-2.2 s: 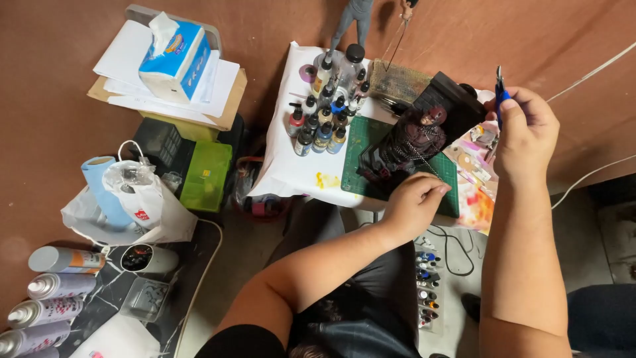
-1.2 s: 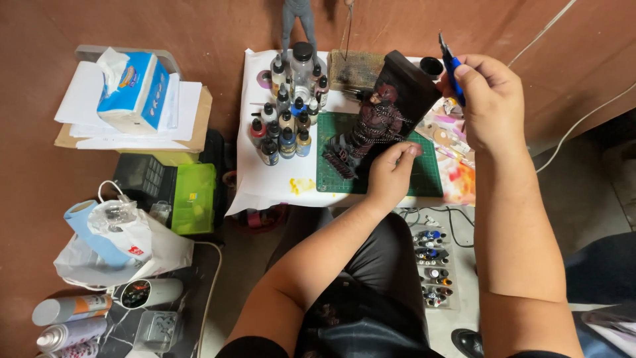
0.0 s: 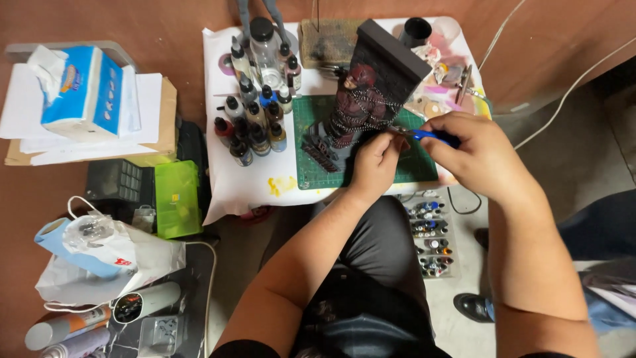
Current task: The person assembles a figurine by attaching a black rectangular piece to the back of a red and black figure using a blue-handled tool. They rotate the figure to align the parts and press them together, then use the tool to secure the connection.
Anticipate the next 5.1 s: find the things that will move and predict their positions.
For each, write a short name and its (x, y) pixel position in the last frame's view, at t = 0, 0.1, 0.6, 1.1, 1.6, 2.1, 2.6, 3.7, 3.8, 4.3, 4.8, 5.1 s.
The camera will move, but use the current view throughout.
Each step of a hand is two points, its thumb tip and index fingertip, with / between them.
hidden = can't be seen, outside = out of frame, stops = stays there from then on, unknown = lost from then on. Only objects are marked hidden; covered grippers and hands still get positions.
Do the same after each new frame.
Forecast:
blue-handled cutting pliers: (421, 134) (421, 132) (411, 132) (407, 132) (408, 132) (408, 136) (402, 139) (403, 135) stops
right hand: (427, 141)/(422, 135) (428, 140)/(424, 131) (424, 137)/(421, 138) (421, 135)/(422, 143) (421, 134)/(421, 144) (418, 140)/(421, 152) (409, 145)/(404, 142) (413, 138)/(407, 145) (415, 138)/(408, 144) (417, 142)/(405, 148) (416, 133)/(407, 140) (416, 136)/(407, 142)

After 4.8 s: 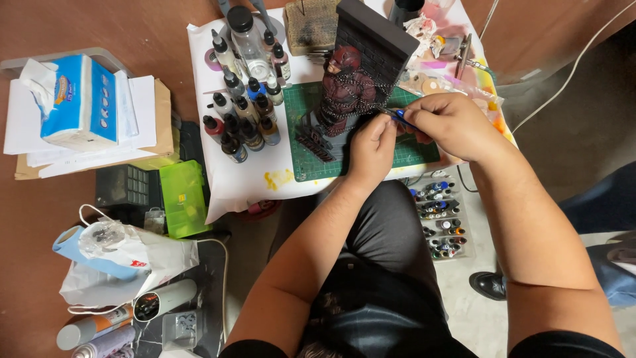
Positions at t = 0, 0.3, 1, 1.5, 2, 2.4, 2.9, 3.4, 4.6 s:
blue-handled cutting pliers: (399, 114) (399, 114) (397, 120) (396, 121) (396, 129) (393, 128) stops
thin metal chain: (363, 103) (363, 103) (363, 104) (363, 104) (363, 104) (361, 105) (360, 105) (374, 96) hidden
left hand: (389, 123)/(398, 118) (389, 124)/(397, 117) (385, 122)/(403, 111) (386, 122)/(405, 110) (392, 128)/(403, 112) (391, 132)/(400, 112) (380, 133)/(386, 122) (377, 125)/(377, 110) (401, 82)/(390, 108)
right hand: (412, 114)/(404, 122) (412, 117)/(404, 125) (407, 123)/(398, 131) (404, 125)/(397, 128) (398, 129)/(394, 124) (394, 130)/(394, 123) (392, 130)/(395, 121) (390, 133)/(394, 123) (382, 131)/(393, 121)

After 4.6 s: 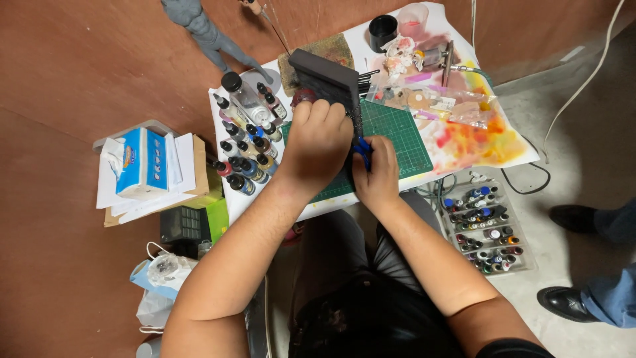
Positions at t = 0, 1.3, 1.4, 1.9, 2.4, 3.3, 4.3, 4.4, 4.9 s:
thin metal chain: hidden hidden hidden (335, 116) (338, 119) (345, 120) (349, 125) stops
left hand: (337, 114)/(336, 137) (337, 115)/(340, 132) (337, 115)/(340, 132) (326, 121)/(329, 129) (319, 123)/(328, 127) (320, 120)/(329, 136) (337, 112)/(336, 128) (334, 113)/(336, 129) (334, 118)/(336, 129)

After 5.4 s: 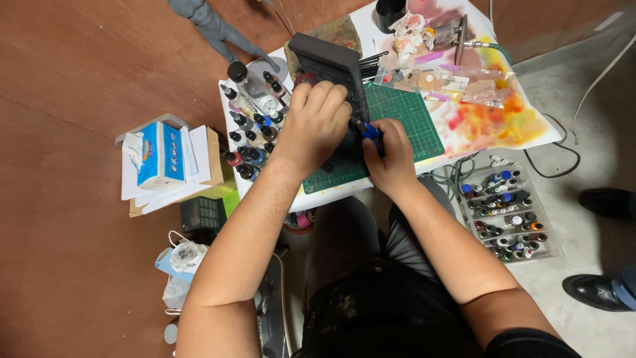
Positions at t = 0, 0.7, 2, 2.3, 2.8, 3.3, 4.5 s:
left hand: (340, 101)/(341, 112) (342, 100)/(340, 112) (353, 106)/(345, 110) (355, 104)/(347, 110) (355, 103)/(349, 109) (354, 99)/(348, 110) (338, 105)/(339, 109)

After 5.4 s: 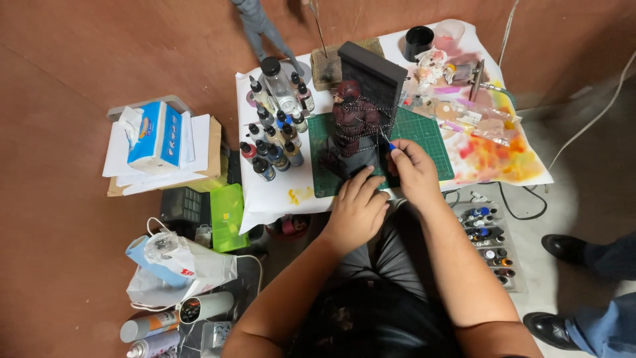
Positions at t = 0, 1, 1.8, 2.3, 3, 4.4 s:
blue-handled cutting pliers: (391, 147) (422, 146) stops
thin metal chain: (364, 125) (368, 127) (372, 124) (376, 115) (380, 127) (427, 106)
left hand: (389, 202)/(386, 196) (397, 212)/(391, 200) (357, 144)/(319, 107) (363, 139)/(328, 102) (353, 140)/(331, 101) (396, 94)/(392, 79)
right hand: (397, 151)/(388, 149) (377, 156)/(379, 150) (412, 119)/(408, 120) (420, 108)/(421, 109) (428, 118)/(433, 118) (456, 111)/(456, 107)

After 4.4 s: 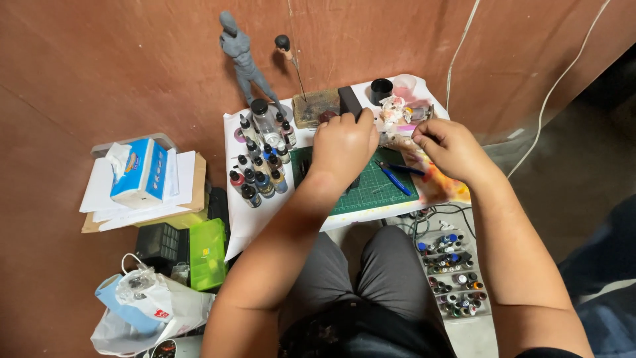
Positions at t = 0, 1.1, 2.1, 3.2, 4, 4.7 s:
red and black figurine with black wall backing: (343, 134) (349, 146) (348, 148) (356, 147) (363, 142) (346, 153)
thin metal chain: (394, 136) (355, 163) (356, 152) (354, 152) (370, 142) (350, 152)
left hand: (369, 126)/(365, 114) (332, 140)/(348, 124) (327, 163)/(309, 135) (337, 161)/(323, 141) (359, 126)/(357, 113) (346, 128)/(354, 119)
right hand: (417, 140)/(416, 137) (384, 166)/(383, 168) (392, 149)/(390, 155) (403, 123)/(391, 133) (384, 129)/(395, 118) (368, 149)/(380, 135)

